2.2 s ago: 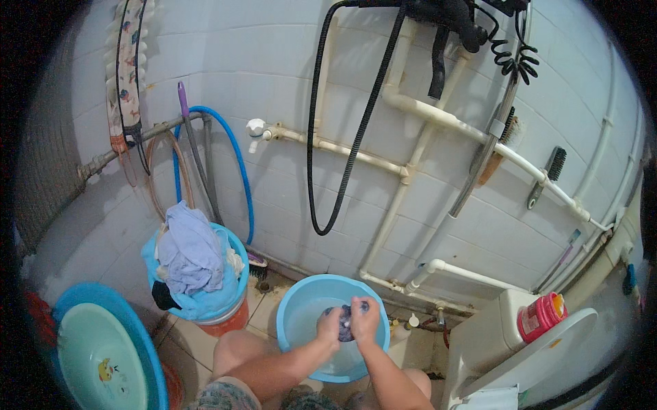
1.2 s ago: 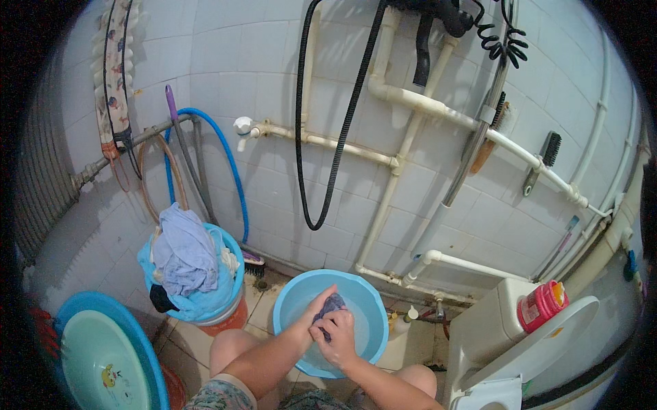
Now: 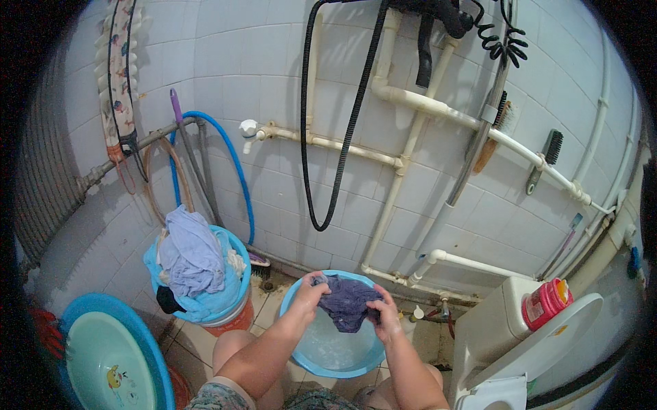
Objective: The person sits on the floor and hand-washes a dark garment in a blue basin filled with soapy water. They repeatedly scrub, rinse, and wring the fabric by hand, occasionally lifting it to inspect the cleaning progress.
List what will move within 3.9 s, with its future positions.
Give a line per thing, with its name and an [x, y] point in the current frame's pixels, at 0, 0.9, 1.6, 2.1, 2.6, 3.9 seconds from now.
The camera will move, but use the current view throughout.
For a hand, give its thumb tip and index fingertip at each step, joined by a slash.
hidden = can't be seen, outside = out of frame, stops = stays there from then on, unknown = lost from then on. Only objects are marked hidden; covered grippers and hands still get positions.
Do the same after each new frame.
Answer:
dark purple garment: [348, 301] [353, 314] [338, 329] [342, 309] [346, 294] [344, 295]
left hand: [328, 285]/[324, 277] [338, 311]/[340, 291] [314, 351]/[316, 345] [317, 275]/[325, 277] [308, 253]/[310, 249] [315, 262]/[316, 256]
right hand: [370, 303]/[372, 288] [373, 307]/[377, 297] [348, 357]/[345, 348] [366, 323]/[371, 316] [402, 303]/[405, 296] [388, 295]/[378, 295]

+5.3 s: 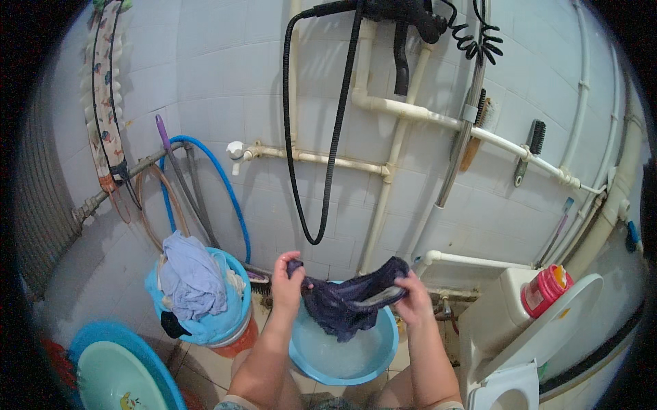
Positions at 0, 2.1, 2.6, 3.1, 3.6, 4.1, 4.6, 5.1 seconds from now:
dark purple garment: [346, 302] [348, 328] [346, 313] [346, 317] [334, 324] [342, 332] [329, 342] [332, 320]
left hand: [304, 269]/[302, 254] [331, 349]/[333, 343] [338, 287]/[348, 290] [331, 284]/[339, 290] [334, 296]/[331, 298] [329, 318]/[320, 317] [322, 323]/[314, 321] [325, 307]/[334, 310]
right hand: [398, 279]/[395, 266] [357, 349]/[358, 345] [376, 306]/[372, 307] [364, 304]/[344, 312] [333, 312]/[336, 314] [356, 316]/[361, 315] [334, 335]/[338, 330] [329, 312]/[336, 314]

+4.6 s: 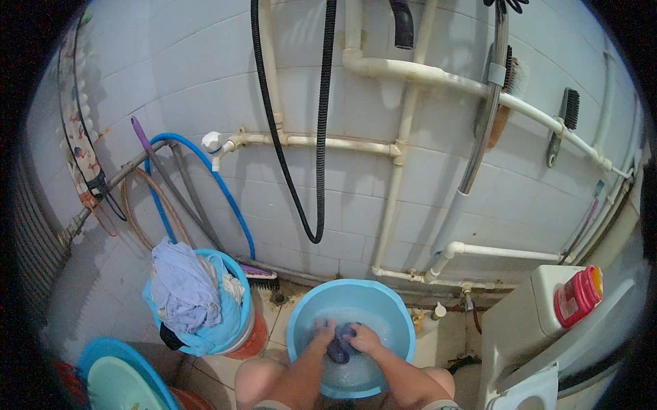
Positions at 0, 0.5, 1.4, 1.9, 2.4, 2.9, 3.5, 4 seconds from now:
dark purple garment: [341, 343] [341, 324] [342, 340] [343, 320] [352, 329] [335, 342] [341, 321] [346, 329]
left hand: [333, 323]/[325, 320] [334, 307]/[344, 310] [336, 330]/[326, 324] [341, 305]/[355, 307] [342, 315]/[330, 313] [333, 340]/[325, 335] [344, 305]/[354, 309] [333, 324]/[318, 316]
right hand: [345, 337]/[349, 331] [336, 319]/[344, 319] [345, 339]/[351, 331] [322, 336]/[330, 334] [369, 317]/[383, 313] [359, 350]/[356, 343] [327, 330]/[335, 328] [370, 324]/[377, 315]

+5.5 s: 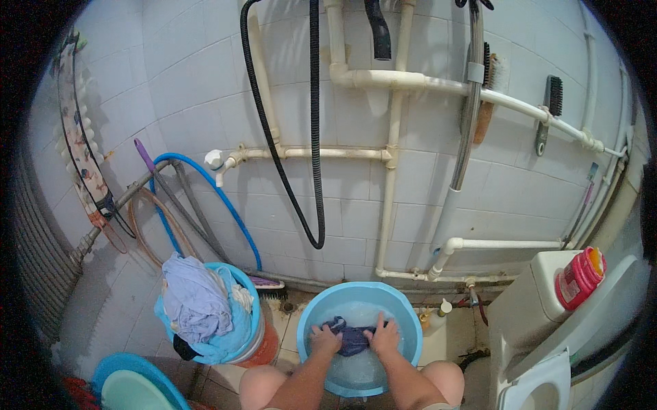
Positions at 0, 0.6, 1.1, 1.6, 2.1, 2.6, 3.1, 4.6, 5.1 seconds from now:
dark purple garment: [351, 338] [341, 338] [346, 329] [344, 342] [335, 335] [345, 332] [347, 340] [345, 338] [334, 331]
left hand: [344, 336]/[327, 326] [332, 314]/[347, 323] [336, 309]/[348, 312] [339, 347]/[331, 330] [329, 316]/[344, 320] [340, 313]/[354, 315] [343, 347]/[332, 333] [343, 352]/[333, 336] [326, 313]/[343, 320]
right hand: [365, 332]/[379, 318] [334, 334]/[335, 329] [350, 321]/[354, 326] [364, 350]/[370, 337] [330, 339]/[332, 329] [345, 319]/[352, 324] [362, 356]/[368, 338] [363, 352]/[368, 342] [330, 344]/[325, 334]

